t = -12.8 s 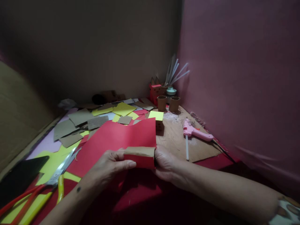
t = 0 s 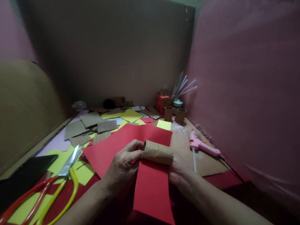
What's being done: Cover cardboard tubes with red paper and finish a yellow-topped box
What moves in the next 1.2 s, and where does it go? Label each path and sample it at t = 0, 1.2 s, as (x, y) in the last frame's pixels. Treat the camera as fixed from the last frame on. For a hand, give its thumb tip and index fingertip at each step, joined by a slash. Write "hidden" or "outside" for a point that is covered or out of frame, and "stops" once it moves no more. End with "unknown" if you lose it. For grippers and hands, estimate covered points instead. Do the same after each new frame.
red paper strip: (153, 189) (155, 148)
left hand: (143, 157)/(151, 161) (153, 162)/(142, 167)

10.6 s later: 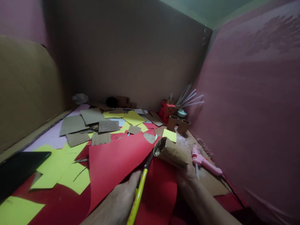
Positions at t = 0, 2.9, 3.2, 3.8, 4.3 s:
brown cardboard tube: (172, 153) (162, 148) (161, 150) (161, 160) (163, 163)
large red paper sheet: (123, 164) (153, 181) stops
wide red paper strip: hidden (150, 187) (156, 169) (157, 154) (152, 159)
right hand: (173, 149)/(173, 141) (172, 140)/(169, 139) (168, 143)/(162, 141) (161, 157)/(155, 146) (160, 161)/(164, 132)

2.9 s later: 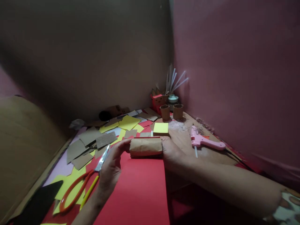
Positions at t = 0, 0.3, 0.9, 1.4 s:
brown cardboard tube: (146, 148) (145, 151) (145, 161) (150, 163)
wide red paper strip: (138, 191) (142, 172) (139, 157) (136, 164)
left hand: (130, 156)/(128, 143) (133, 157)/(127, 145) (130, 162)/(131, 160) (130, 166)/(133, 160)
right hand: (152, 137)/(146, 139) (147, 142)/(142, 143) (143, 159)/(133, 151) (146, 161)/(144, 131)

